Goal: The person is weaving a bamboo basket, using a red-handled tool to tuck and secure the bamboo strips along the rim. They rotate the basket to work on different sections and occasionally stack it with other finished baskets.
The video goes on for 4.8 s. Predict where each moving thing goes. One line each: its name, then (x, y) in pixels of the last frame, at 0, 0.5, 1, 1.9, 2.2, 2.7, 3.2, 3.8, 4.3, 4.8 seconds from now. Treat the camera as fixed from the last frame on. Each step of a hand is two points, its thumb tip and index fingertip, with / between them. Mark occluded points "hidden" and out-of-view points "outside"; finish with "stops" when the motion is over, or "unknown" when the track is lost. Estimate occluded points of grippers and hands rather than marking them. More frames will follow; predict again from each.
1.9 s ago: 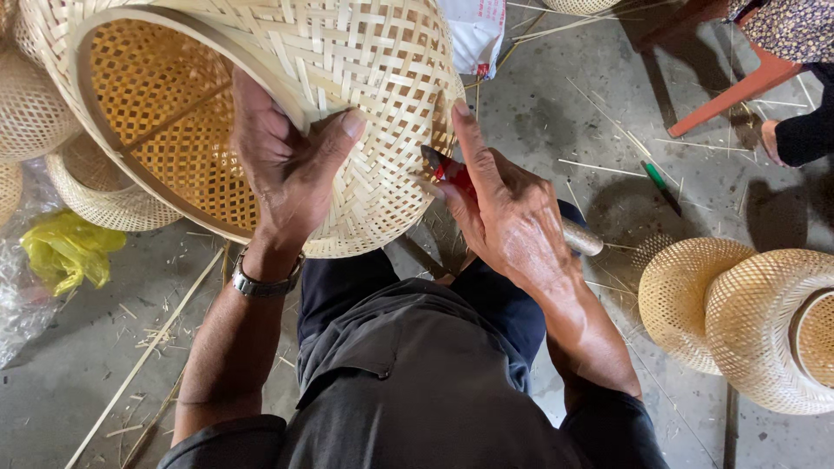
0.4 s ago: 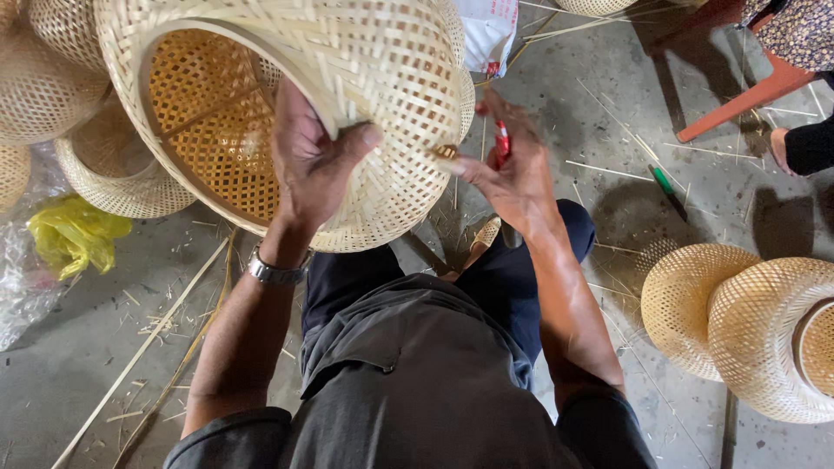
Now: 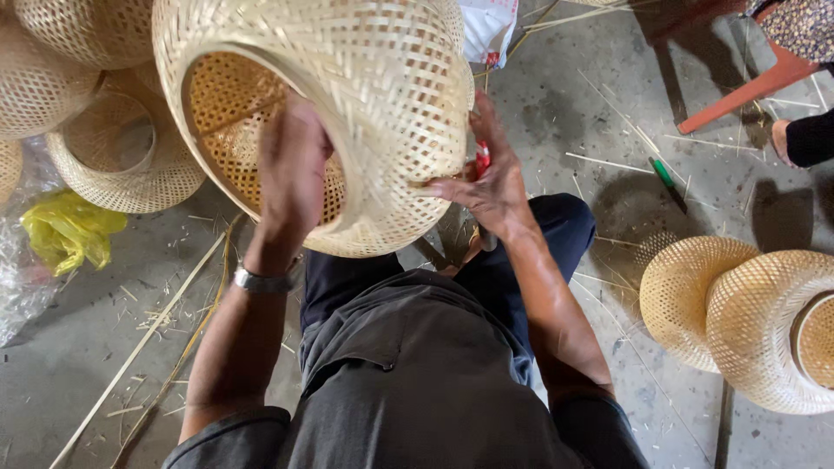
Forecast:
woven bamboo basket: (313, 111) (325, 109) (322, 95) (300, 90) (290, 92) (279, 90) (308, 93) (332, 95) (334, 101) (318, 112)
red-handled knife: (485, 185) (491, 193) (491, 201) (491, 199) (503, 201) (500, 204) (485, 196) (500, 190) (488, 182) (489, 185)
left hand: (317, 106)/(332, 125) (302, 74)/(298, 50) (308, 64)/(290, 21) (326, 64)/(292, 12) (329, 64)/(288, 11) (331, 64)/(274, 4) (314, 68)/(297, 49) (305, 75)/(287, 27) (343, 121)/(329, 72) (374, 146)/(367, 107)
right hand: (427, 189)/(478, 91) (473, 175)/(466, 139) (465, 182)/(466, 139) (423, 191)/(460, 111) (426, 189)/(446, 109) (424, 186)/(416, 124) (461, 158)/(462, 120) (483, 165)/(496, 123) (442, 185)/(487, 90) (458, 192)/(487, 105)

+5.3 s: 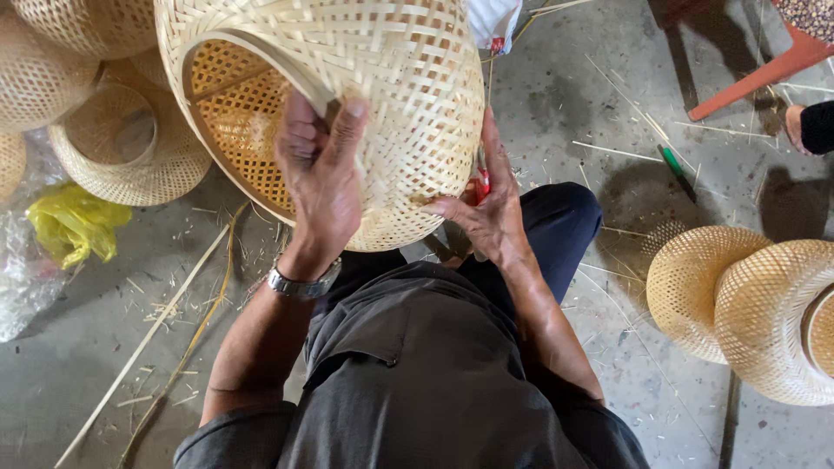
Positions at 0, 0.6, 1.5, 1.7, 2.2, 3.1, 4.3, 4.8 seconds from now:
woven bamboo basket: (321, 107) (362, 75) (374, 80) (373, 81) (369, 82) (338, 108) (361, 128) (351, 120)
red-handled knife: (481, 202) (515, 209) (506, 218) (503, 216) (509, 216) (537, 216) (510, 185) (553, 169)
left hand: (351, 108)/(345, 129) (321, 97)/(315, 56) (301, 99)/(303, 49) (301, 97)/(304, 52) (310, 105)/(311, 60) (372, 154)/(338, 84) (351, 165)/(344, 96) (326, 156)/(326, 94)
right hand: (435, 207)/(487, 111) (515, 181)/(504, 138) (471, 200)/(481, 154) (470, 198)/(482, 153) (479, 189)/(493, 144) (482, 207)/(512, 153) (453, 223)/(449, 159) (473, 198)/(491, 124)

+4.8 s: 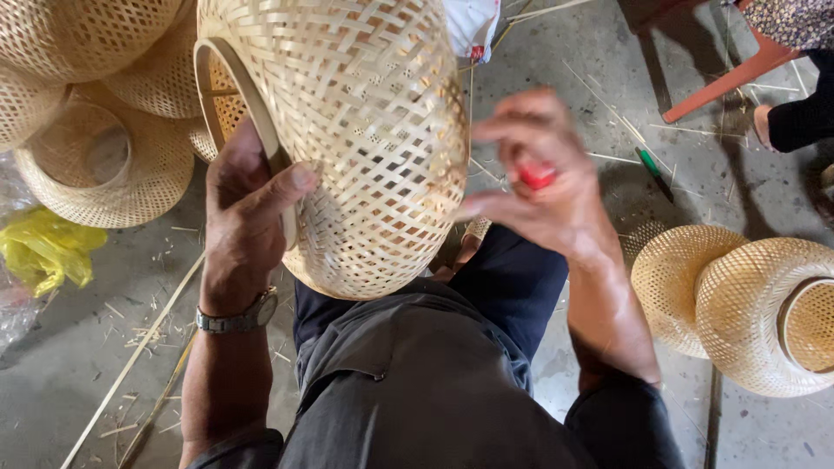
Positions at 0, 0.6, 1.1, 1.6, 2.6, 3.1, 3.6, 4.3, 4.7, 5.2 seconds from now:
woven bamboo basket: (332, 137) (332, 129) (330, 126) (323, 121) (281, 125) (225, 123) (219, 125) (225, 130) (250, 129) (247, 124)
red-handled knife: (540, 180) (532, 188) (502, 189) (513, 214) (482, 219) (491, 200) (494, 202) (494, 209) (467, 214) (498, 205)
left hand: (307, 175)/(305, 110) (303, 179)/(292, 103) (321, 177)/(312, 102) (306, 163)/(297, 98) (351, 161)/(302, 81) (366, 160)/(275, 75) (371, 165)/(281, 76) (367, 161)/(284, 75) (362, 158)/(285, 80) (344, 141)/(270, 66)
right hand: (460, 211)/(476, 136) (462, 184)/(474, 146) (432, 169)/(448, 138) (502, 172)/(488, 167) (463, 209)/(470, 173) (440, 202)/(452, 123) (431, 203)/(450, 123) (430, 200)/(413, 148) (408, 201)/(400, 189) (484, 164)/(494, 127)

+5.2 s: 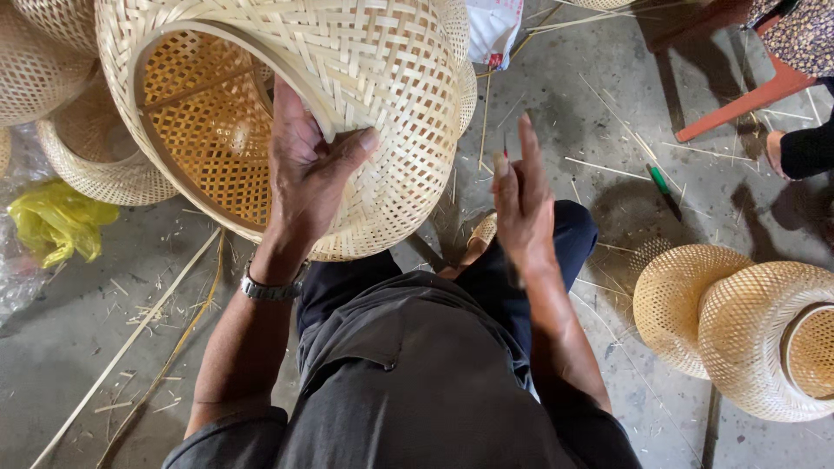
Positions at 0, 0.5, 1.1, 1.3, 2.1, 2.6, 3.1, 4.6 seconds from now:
woven bamboo basket: (280, 115) (315, 108) (317, 118) (296, 119) (277, 116) (277, 114) (291, 121) (346, 129)
red-handled knife: (513, 211) (494, 196) (517, 207) (521, 211) (512, 205) (512, 204) (508, 213) (510, 201)
left hand: (372, 138)/(308, 60) (383, 148)/(345, 78) (406, 163)/(355, 90) (408, 163)/(346, 86) (411, 164)/(350, 95) (410, 164)/(350, 86) (409, 166)/(356, 91) (307, 89)/(318, 52)
right hand: (502, 170)/(514, 135) (457, 176)/(487, 123) (503, 171)/(511, 127) (471, 194)/(479, 146) (450, 188)/(452, 125) (453, 188)/(456, 124) (454, 200)/(428, 155) (479, 195)/(512, 122)

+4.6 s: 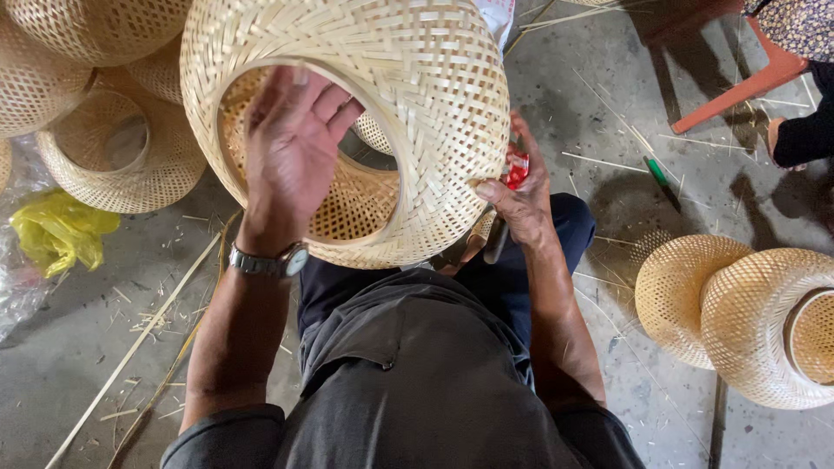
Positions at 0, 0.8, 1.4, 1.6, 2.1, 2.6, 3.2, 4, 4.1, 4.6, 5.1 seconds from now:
woven bamboo basket: (344, 124) (296, 108) (305, 119) (304, 120) (301, 120) (283, 116) (311, 115) (303, 112) (297, 112) (283, 111) (292, 111)
red-handled knife: (508, 193) (502, 207) (474, 211) (469, 209) (466, 208) (464, 222) (492, 192) (481, 231) (479, 231) (479, 233) (489, 227)
left hand: (304, 84)/(313, 47) (358, 100)/(358, 77) (359, 114)/(358, 88) (358, 116)/(357, 91) (356, 116)/(355, 90) (361, 125)/(353, 88) (379, 154)/(399, 126) (386, 103)/(392, 78) (390, 109)/(387, 75) (367, 127)/(369, 98) (351, 133)/(357, 106)
right hand: (477, 188)/(508, 115) (468, 181)/(481, 152) (422, 193)/(432, 149) (418, 191)/(428, 147) (408, 192)/(422, 153) (411, 205)/(420, 166) (450, 194)/(487, 111) (443, 211)/(472, 157) (443, 211)/(467, 163) (467, 198)/(458, 198) (485, 182)/(474, 171)

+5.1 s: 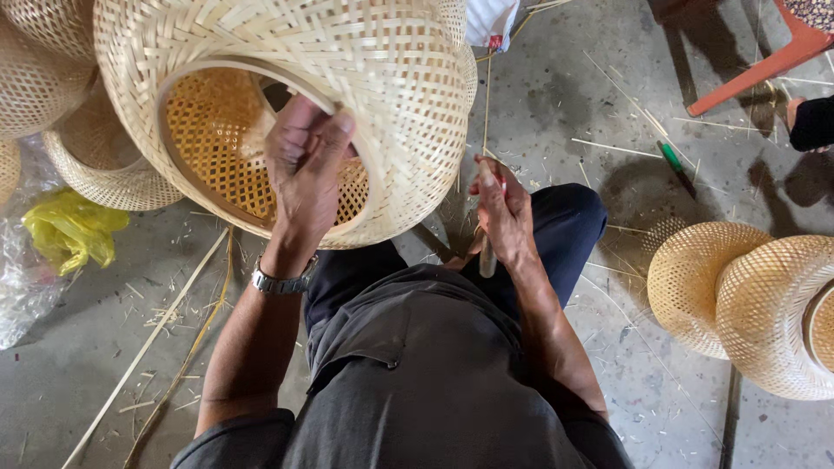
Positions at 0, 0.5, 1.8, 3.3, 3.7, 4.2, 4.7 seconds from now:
woven bamboo basket: (283, 104) (300, 108) (322, 115) (353, 132) (321, 119) (282, 107) (293, 109)
red-handled knife: (491, 219) (491, 203) (471, 224) (541, 164) (522, 185) (494, 222) (514, 196)
left hand: (344, 126)/(351, 97) (354, 123)/(329, 80) (358, 136)/(345, 91) (275, 71)/(325, 70) (325, 62)/(343, 34) (356, 98)/(351, 64) (375, 133)/(377, 103)
right hand: (486, 173)/(475, 161) (454, 176)/(480, 137) (436, 201)/(449, 163) (500, 162)/(514, 82) (482, 182)/(503, 108) (495, 179)/(478, 182) (497, 165)/(505, 134)

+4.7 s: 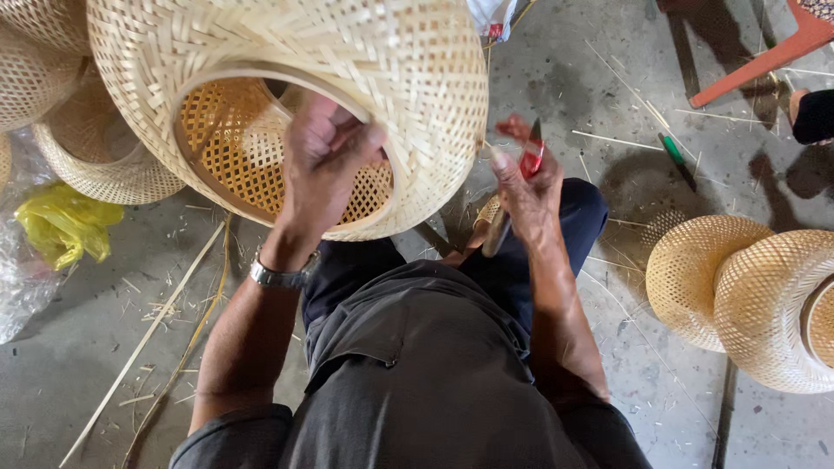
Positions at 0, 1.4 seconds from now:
red-handled knife: (516, 189) (513, 149)
left hand: (375, 124)/(376, 93) (410, 166)/(414, 139)
right hand: (499, 158)/(507, 126) (455, 170)/(491, 58)

